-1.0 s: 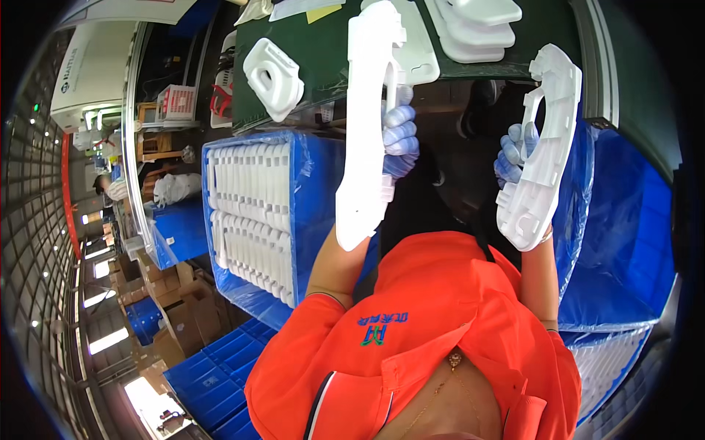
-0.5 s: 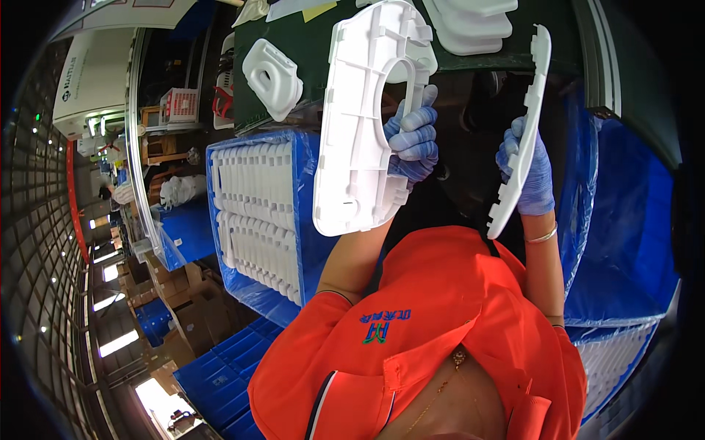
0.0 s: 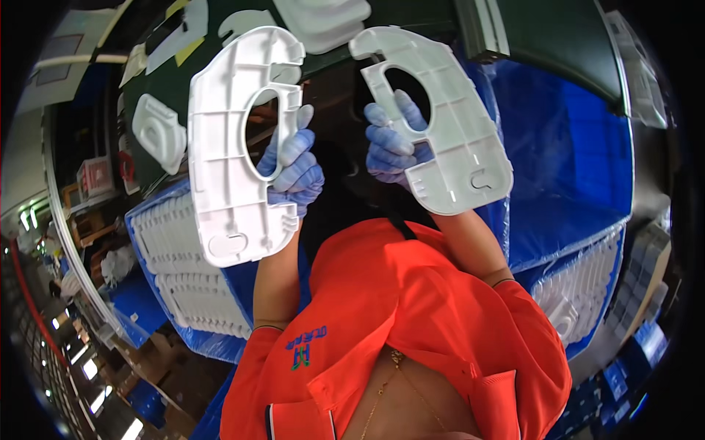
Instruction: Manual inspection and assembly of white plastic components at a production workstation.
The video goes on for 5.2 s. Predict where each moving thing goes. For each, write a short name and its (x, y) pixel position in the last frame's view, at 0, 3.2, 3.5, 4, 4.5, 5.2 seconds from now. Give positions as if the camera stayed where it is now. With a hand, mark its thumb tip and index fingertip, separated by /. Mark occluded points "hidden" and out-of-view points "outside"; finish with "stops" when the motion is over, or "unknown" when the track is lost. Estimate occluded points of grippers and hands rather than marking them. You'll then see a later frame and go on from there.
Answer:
flat white plastic cover plate: (233, 148) (247, 141) (243, 146) (259, 146) (231, 98) (225, 89)
flat white plastic cover plate: (446, 121) (430, 149) (429, 152) (405, 130) (396, 77) (355, 14)
left hand: (275, 138)/(311, 110) (305, 124)/(304, 159) (299, 132)/(294, 168) (276, 129)/(309, 115) (205, 99)/(210, 99) (271, 7)/(257, 10)
right hand: (402, 95)/(387, 124) (374, 167)/(345, 181) (379, 150)/(348, 160) (357, 120)/(342, 140) (391, 62)/(385, 68) outside/(383, 6)

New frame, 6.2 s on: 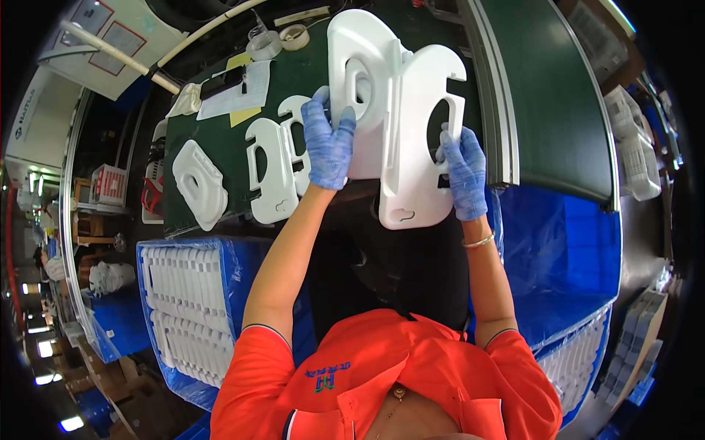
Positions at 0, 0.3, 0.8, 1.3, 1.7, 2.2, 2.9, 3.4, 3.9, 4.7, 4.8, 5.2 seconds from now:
flat white plastic cover plate: (416, 137) (410, 145) (454, 183) (432, 198) (408, 210) (425, 219) (435, 224) (432, 226) stops
domed white plastic housing shell: (363, 90) (359, 114) (363, 177) (351, 195) (327, 224) (344, 226) (338, 232) (329, 225) (321, 234) (312, 213) stops
left hand: (351, 112)/(330, 92) (353, 147)/(327, 121) (337, 182)/(335, 153) (349, 199)/(366, 180) (330, 228)/(354, 209) (354, 210)/(374, 202) (331, 219)/(357, 205) (336, 208)/(361, 198) (319, 217)/(340, 201) (308, 218)/(312, 196) (312, 218)/(307, 192) (305, 219)/(306, 198)
right hand: (444, 134)/(441, 129) (441, 144)/(441, 137) (448, 172)/(422, 158) (422, 185)/(399, 184) (430, 201)/(426, 198) (448, 213)/(459, 204) (452, 213)/(468, 197) (453, 213)/(469, 198) (354, 289)/(354, 277) (348, 202)/(350, 184) (342, 187)/(344, 179) (376, 175)/(375, 192)

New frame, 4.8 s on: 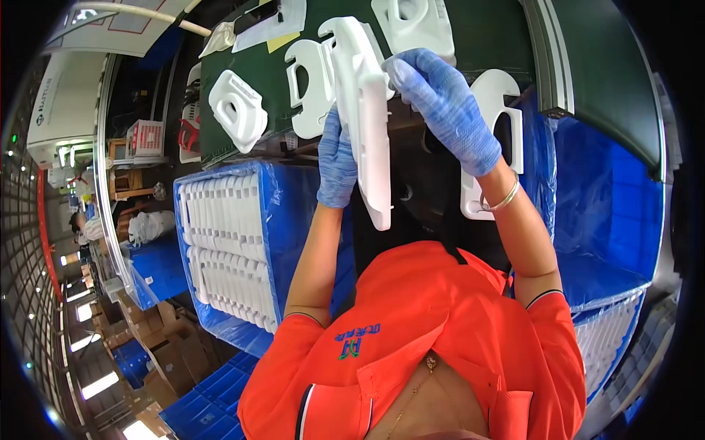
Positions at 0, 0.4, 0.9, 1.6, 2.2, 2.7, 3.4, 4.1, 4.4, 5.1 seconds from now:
flat white plastic cover plate: (488, 126) (488, 126) (488, 126) (488, 126) (488, 149) (459, 154) (431, 150) (476, 145) (484, 151) (490, 140)
domed white plastic housing shell: (363, 119) (359, 122) (340, 130) (333, 145) (364, 160) (398, 164) (402, 149) (418, 159) (434, 164) (442, 169)
left hand: (356, 124)/(350, 102) (347, 127)/(349, 108) (348, 138)/(363, 123) (331, 146)/(353, 131) (359, 148)/(402, 139) (352, 151)/(398, 121) (381, 140)/(403, 130) (395, 144)/(402, 125) (417, 148)/(421, 129) (438, 161)/(431, 134)
right hand: (387, 74)/(389, 74) (425, 69)/(424, 90) (414, 163)/(408, 155) (394, 170)/(398, 165) (459, 166)/(487, 128) (446, 162)/(465, 112) (422, 151)/(431, 114) (471, 143)/(484, 115) (476, 154)/(488, 129) (465, 151)/(450, 155)

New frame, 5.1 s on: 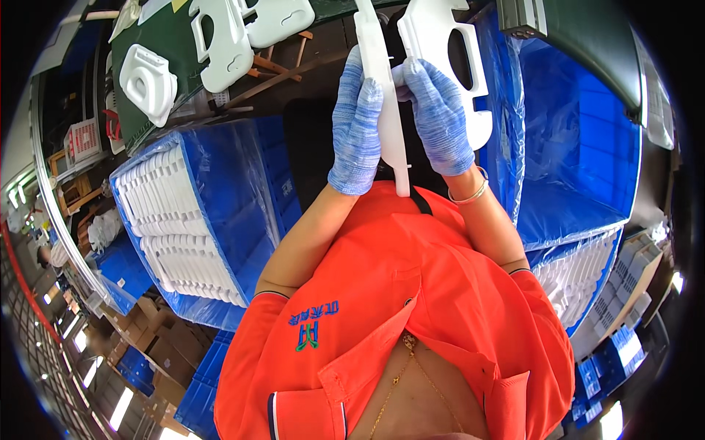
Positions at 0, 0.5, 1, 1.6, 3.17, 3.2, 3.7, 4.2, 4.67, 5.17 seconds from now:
flat white plastic cover plate: (441, 60) (441, 60) (441, 60) (441, 60) (463, 15) (438, 14) (373, 33) (372, 33) (369, 28) (364, 30)
domed white plastic housing shell: (380, 93) (353, 67) (307, 41) (196, 17) (178, 28) stops
domed white plastic housing shell: hidden outside outside outside (340, 22) (340, 22) (325, 42) stops
left hand: (373, 84)/(363, 55) (360, 80)/(340, 48) (304, 42)/(292, 20) (216, 1)/outside (269, 10)/outside (269, 14)/outside (277, 23)/outside (290, 24)/outside (295, 25)/outside (303, 26)/outside
right hand: (409, 69)/(389, 76) (385, 98)/(379, 92) (346, 55)/(338, 53) (407, 16)/(398, 9) (491, 9)/outside (452, 8)/outside (358, 31)/outside (358, 16)/outside (353, 24)/outside (353, 29)/outside

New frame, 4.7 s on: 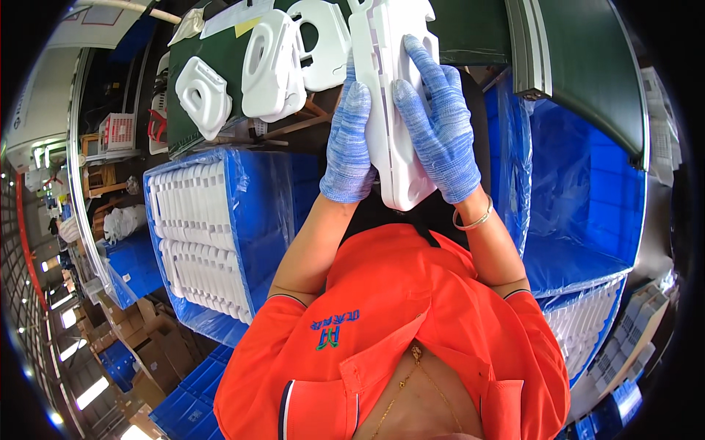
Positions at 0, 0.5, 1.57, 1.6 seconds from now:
flat white plastic cover plate: (408, 97) (403, 98) (347, 93) (346, 93)
domed white plastic housing shell: (374, 99) (375, 99) (300, 80) (300, 82)
left hand: (355, 86)/(372, 58) (362, 89)/(361, 57) (317, 90)/(320, 67) (316, 91)/(318, 68)
right hand: (396, 91)/(412, 47) (395, 95)/(405, 49) (398, 182)/(395, 156) (395, 185)/(395, 152)

